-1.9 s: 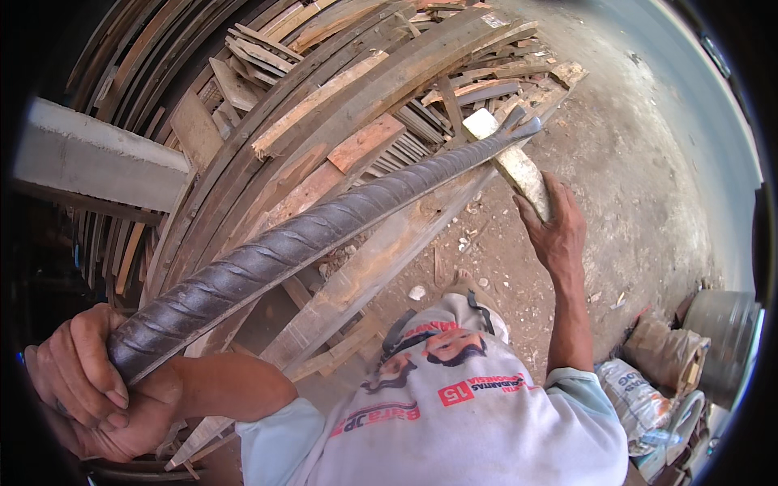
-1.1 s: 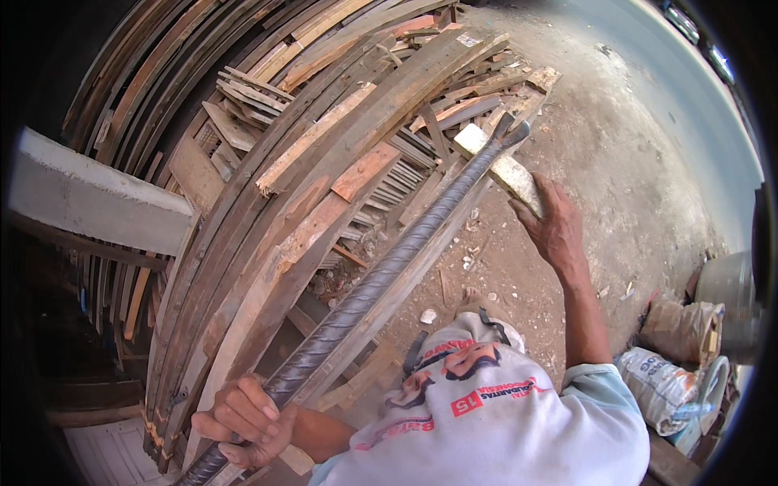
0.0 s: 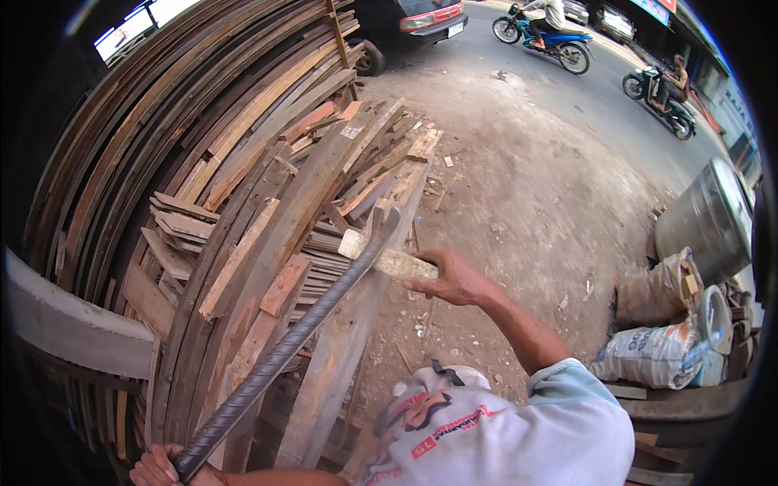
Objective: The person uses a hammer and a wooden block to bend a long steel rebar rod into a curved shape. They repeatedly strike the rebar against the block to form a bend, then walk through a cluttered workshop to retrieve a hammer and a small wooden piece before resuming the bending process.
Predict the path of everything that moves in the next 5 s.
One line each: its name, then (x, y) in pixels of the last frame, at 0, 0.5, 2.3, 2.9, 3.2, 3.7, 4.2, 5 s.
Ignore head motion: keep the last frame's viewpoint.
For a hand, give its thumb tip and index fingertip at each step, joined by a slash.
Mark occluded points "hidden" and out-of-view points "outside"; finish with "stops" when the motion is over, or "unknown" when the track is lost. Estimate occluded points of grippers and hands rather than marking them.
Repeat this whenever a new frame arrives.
steel rebar crowbar: (270, 364) (222, 353) (298, 428) (343, 409) (344, 424) (332, 457) outside outside
small pale wooden block: (389, 259) (393, 254) (383, 259) (375, 264) (336, 291) (338, 329) stops
right hand: (408, 284)/(412, 261) (415, 283)/(420, 256) (416, 279)/(418, 249) (415, 280)/(412, 248) (378, 298)/(382, 276) (346, 301)/(340, 269) (306, 304)/(292, 292) outside

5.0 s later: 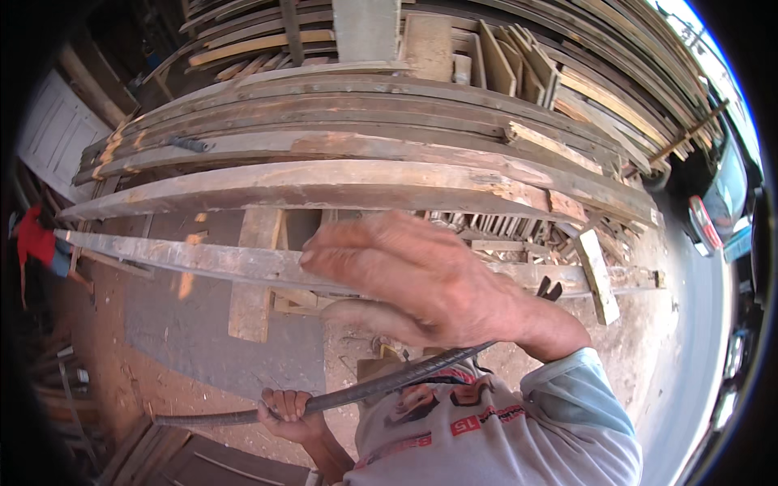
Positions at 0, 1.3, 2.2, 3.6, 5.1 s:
steel rebar crowbar: (359, 391) (380, 355) (287, 379) (428, 132) (374, 81)
small pale wooden block: (597, 276) (605, 273) (573, 160) (573, 160) hidden
left hand: (255, 401)/(270, 408) (439, 479)/(456, 430) (375, 390)/(399, 369) (376, 355)/(369, 355) (313, 409)/(322, 410)
right hand: (343, 323)/(320, 263) (595, 305)/(606, 269) (533, 251)/(528, 218) (440, 182)/(435, 148) (455, 166)/(453, 134)

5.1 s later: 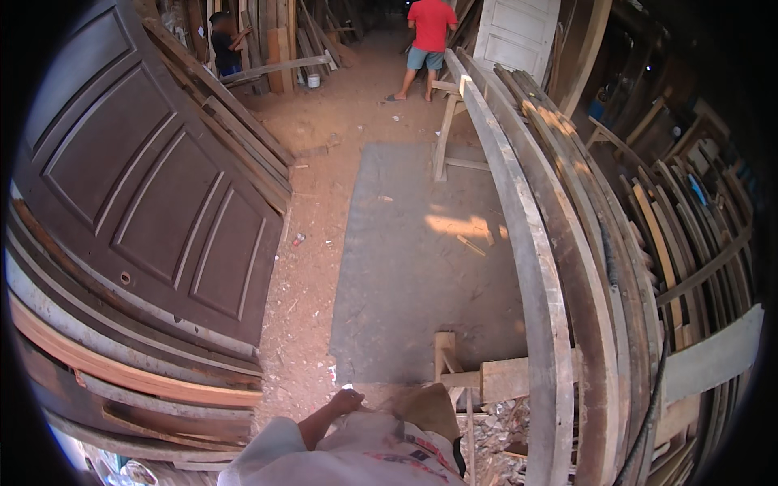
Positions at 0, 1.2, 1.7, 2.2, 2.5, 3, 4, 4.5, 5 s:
claw hammer with black wrapped handle: (613, 270) (613, 270) (610, 238) (640, 243) (498, 300) (396, 424) outside hidden hidden
left hand: (364, 395)/(358, 400) (330, 377)/(330, 387) (342, 347)/(342, 355) (359, 330)/(358, 330) (451, 307)/(457, 269) (402, 425)/(416, 416) outside unknown
right hand: outside/(620, 482) (609, 281)/(620, 277) (615, 258)/(615, 266) (641, 282)/(640, 289) (533, 348)/(544, 324) (436, 434)/(446, 430) outside unknown

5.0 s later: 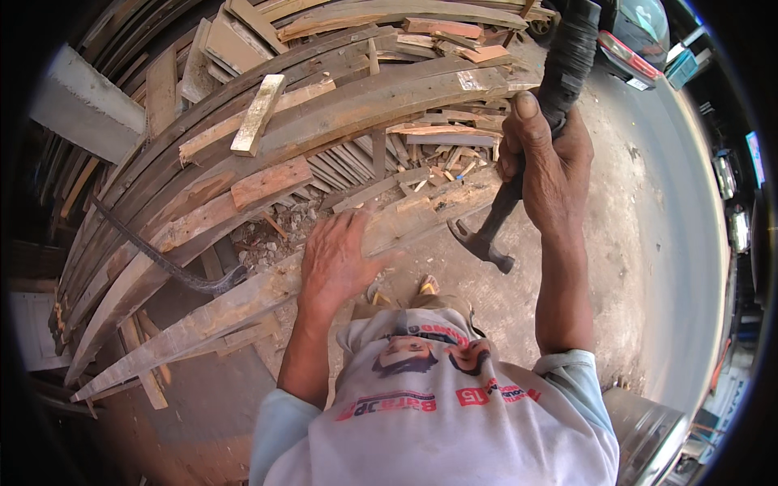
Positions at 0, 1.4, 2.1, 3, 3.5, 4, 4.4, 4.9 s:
claw hammer with black wrapped handle: (535, 152) (474, 132) (507, 131) (516, 136) (429, 119) (454, 124) (439, 124) (485, 128)
right hand: (518, 96)/(516, 114) (455, 72)/(462, 90) (513, 73)/(502, 88) (535, 79)/(518, 92) (381, 77)/(411, 84) (413, 62)/(427, 81) (403, 54)/(422, 65) (498, 56)/(491, 74)

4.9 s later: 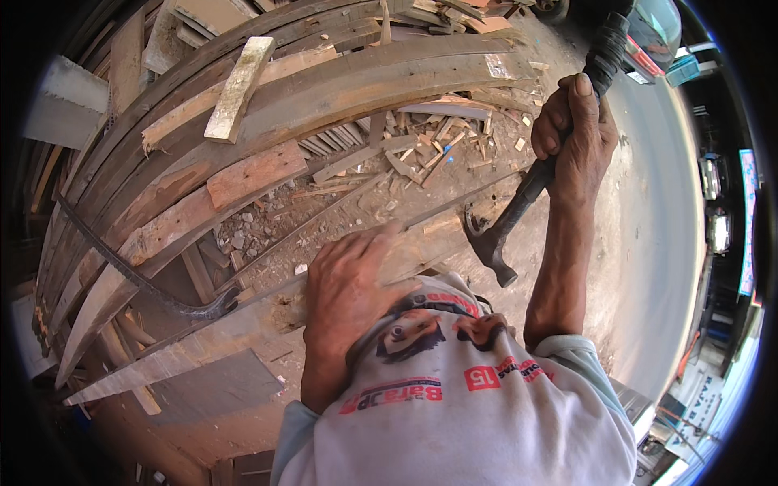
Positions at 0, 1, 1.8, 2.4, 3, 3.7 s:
claw hammer with black wrapped handle: (550, 158) (477, 114) (435, 172) (589, 177) (415, 187) (186, 149)
left hand: (412, 286)/(393, 222) (413, 284)/(395, 222) (409, 280)/(392, 226) (410, 280)/(391, 222) (408, 272)/(380, 217) (104, 252)/(95, 251)
right hand: (584, 78)/(561, 89) (429, 75)/(424, 91) (399, 226)/(411, 141) (639, 168)/(587, 127) (417, 228)/(410, 161) (198, 153)/(179, 155)

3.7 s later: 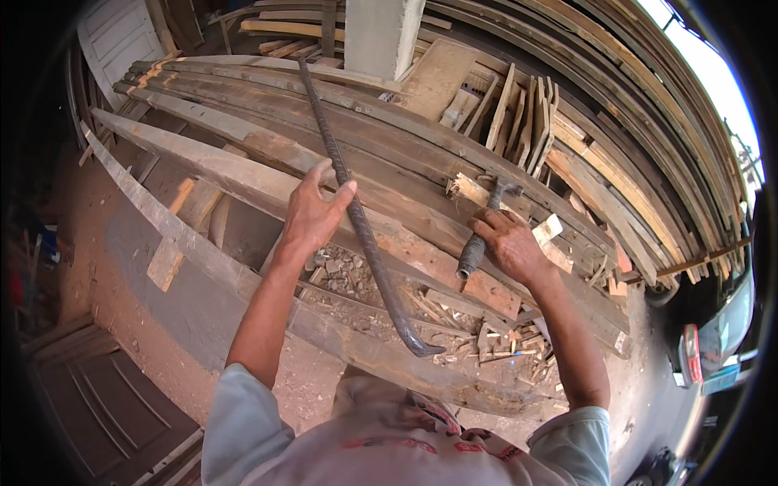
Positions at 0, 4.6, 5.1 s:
steel rebar crowbar: (353, 207) (692, 336) (629, 326)
claw hammer with black wrapped handle: (484, 228) (536, 340) (536, 340)
right hand: (487, 240)/(476, 224) (673, 345)/(674, 355) (621, 339)/(627, 354)

